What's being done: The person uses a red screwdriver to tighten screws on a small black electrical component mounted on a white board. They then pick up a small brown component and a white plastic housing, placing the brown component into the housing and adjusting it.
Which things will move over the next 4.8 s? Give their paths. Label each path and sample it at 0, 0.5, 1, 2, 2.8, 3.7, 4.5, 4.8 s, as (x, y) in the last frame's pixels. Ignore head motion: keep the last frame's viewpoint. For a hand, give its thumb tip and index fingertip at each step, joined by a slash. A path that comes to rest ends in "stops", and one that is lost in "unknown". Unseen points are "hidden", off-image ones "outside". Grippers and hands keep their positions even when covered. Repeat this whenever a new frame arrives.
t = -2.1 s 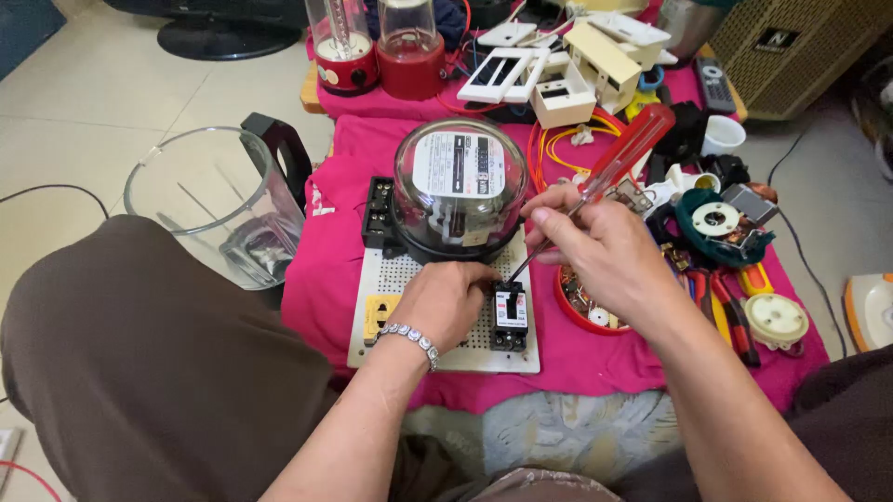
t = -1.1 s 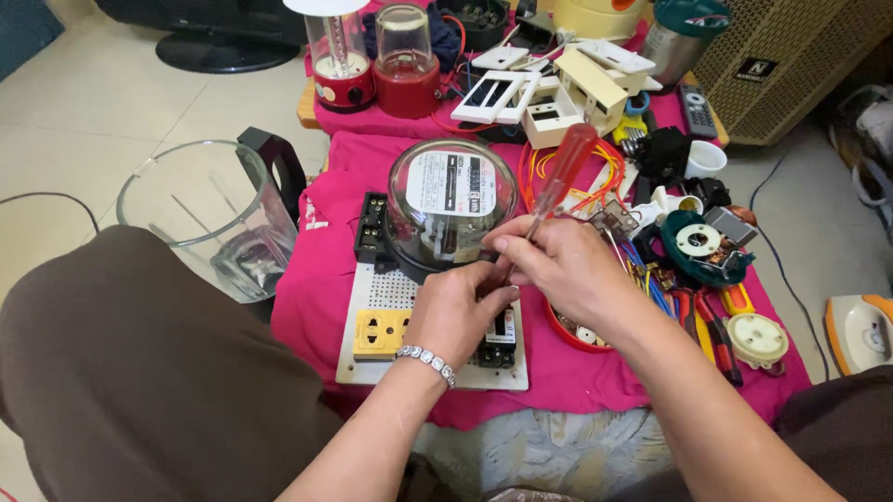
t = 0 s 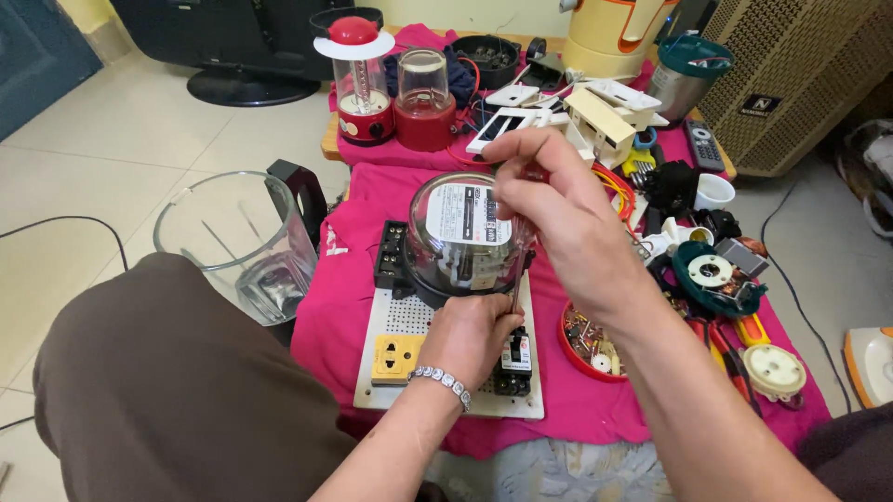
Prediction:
red-handled screwdriver: (532, 240) (541, 211) (549, 218) (558, 222) (615, 248) (577, 248) (574, 246) (567, 251)
left hand: (514, 320)/(514, 317) (512, 324)/(515, 320) (512, 325)/(515, 324) (514, 324)/(513, 332) (515, 330)/(508, 332) (507, 331)/(505, 338) (518, 330)/(514, 338) (521, 331)/(520, 333)
right hand: (512, 188)/(487, 155) (522, 208)/(518, 169) (517, 215)/(524, 195) (526, 295)/(519, 295) (546, 304)/(532, 304) (531, 311)/(517, 308) (537, 311)/(524, 310) (536, 314)/(528, 315)

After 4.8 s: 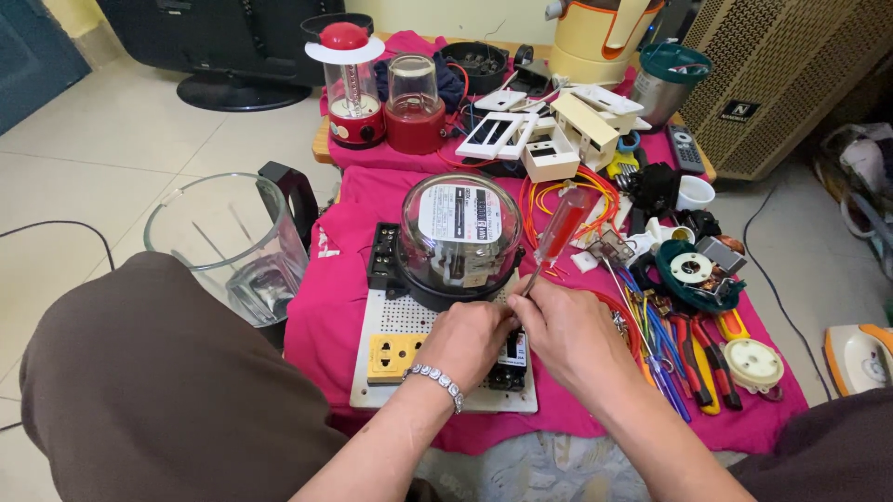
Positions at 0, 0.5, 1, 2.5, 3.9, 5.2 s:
red-handled screwdriver: (551, 244) (570, 232) (582, 228) (552, 223) (548, 232) (561, 231)
left hand: (509, 323)/(508, 325) (510, 322)/(514, 323) (496, 337)/(500, 315) (512, 397)/(482, 323) (503, 404)/(493, 320) (504, 402)/(493, 321)

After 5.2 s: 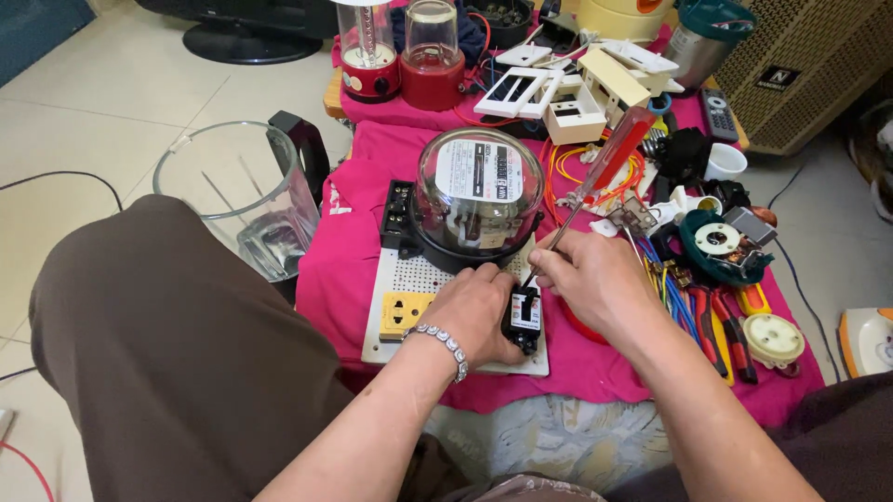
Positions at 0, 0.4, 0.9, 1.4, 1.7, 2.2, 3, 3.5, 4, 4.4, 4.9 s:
red-handled screwdriver: (587, 188) (573, 188) (567, 184) (556, 182) (550, 180) (553, 182) (541, 197) (541, 187) stops
left hand: (515, 361)/(507, 282) (513, 360)/(495, 284) (515, 355)/(483, 288) (516, 352)/(475, 295) (516, 353)/(476, 293) (462, 246)/(476, 238) (528, 235)/(526, 227) (524, 233)/(524, 217) (527, 242)/(530, 227) (525, 242)/(529, 229) (518, 242)/(534, 233)
right hand: (548, 260)/(537, 260) (534, 257)/(523, 259) (521, 256)/(510, 258) (511, 258)/(504, 261) (508, 259)/(502, 263) (511, 268)/(506, 274) (565, 155)/(526, 106) (552, 178)/(532, 134) (542, 193)/(516, 151) (541, 199)/(519, 120) (532, 192)/(533, 150)

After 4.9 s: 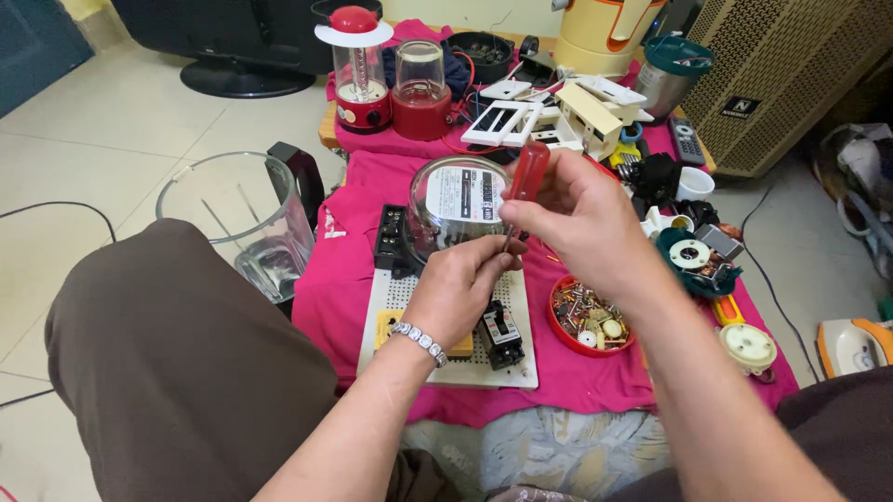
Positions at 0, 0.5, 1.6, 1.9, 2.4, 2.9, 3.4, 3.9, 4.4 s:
red-handled screwdriver: (516, 209) (513, 205) (509, 236) (511, 230) (509, 235) (507, 240) (506, 226) (501, 211) (528, 181)
left hand: (503, 259)/(517, 251) (512, 262)/(517, 253) (510, 270)/(524, 260) (509, 265)/(521, 255) (518, 276)/(523, 275) (507, 274)/(517, 267) (506, 275)/(514, 274) (504, 273)/(508, 280) (504, 276)/(501, 285)
right hand: (512, 214)/(511, 177) (499, 211)/(503, 187) (487, 122)/(475, 186) (497, 113)/(485, 166) (521, 116)/(493, 131) (478, 129)/(445, 133) (467, 174)/(457, 184) (440, 164)/(454, 184) (501, 128)/(473, 153)

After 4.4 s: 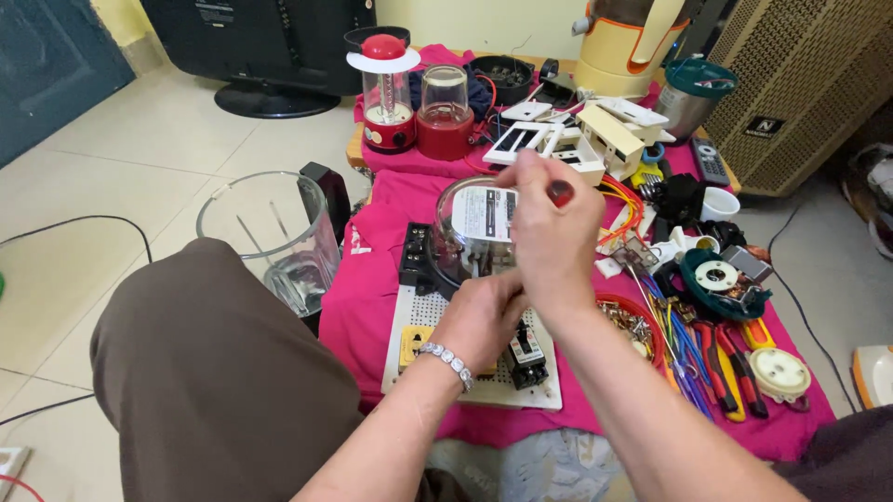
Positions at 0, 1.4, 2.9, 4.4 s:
red-handled screwdriver: (554, 206) (527, 241) (751, 279) (633, 293)
left hand: (528, 298)/(525, 307) (520, 301)/(538, 292) (535, 399)/(503, 315) (428, 311)/(422, 308)
right hand: (529, 157)/(501, 180) (484, 176)/(476, 221) (723, 263)/(712, 258) (639, 312)/(637, 290)

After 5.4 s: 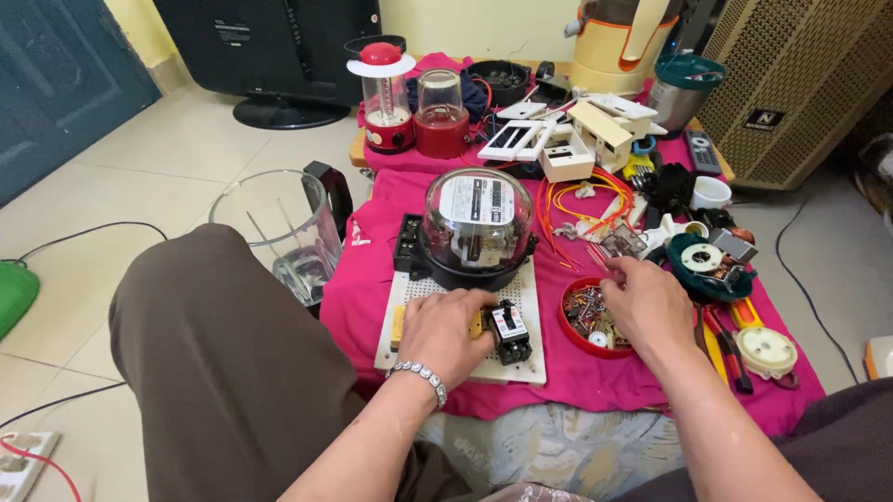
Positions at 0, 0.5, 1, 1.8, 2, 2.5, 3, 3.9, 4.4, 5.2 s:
white board with electric meter and yellow socket: (463, 287) (463, 287) (463, 287) (465, 288) (471, 278) (481, 266) (492, 265) (507, 267) (462, 204) (442, 206)
small black circuit breaker: (509, 330) (509, 330) (509, 330) (509, 330) (520, 319) (538, 287) (559, 275) (574, 265) (532, 164) (493, 157)
left hand: (488, 337)/(497, 302) (482, 328)/(475, 313) (434, 276)/(431, 264) (409, 226)/(391, 261) (396, 215)/(393, 247) (388, 243)/(421, 267) (399, 253)/(423, 272) (424, 227)/(447, 233) (383, 193)/(388, 191) (405, 204)/(384, 210)
right hand: (609, 284)/(608, 269) (600, 279)/(592, 265) (568, 295)/(557, 281) (544, 350)/(535, 340) (546, 342)/(536, 332) (584, 309)/(562, 310) (540, 317)/(515, 324) (533, 327)/(541, 330) (523, 232)/(539, 217) (515, 211)/(528, 204)

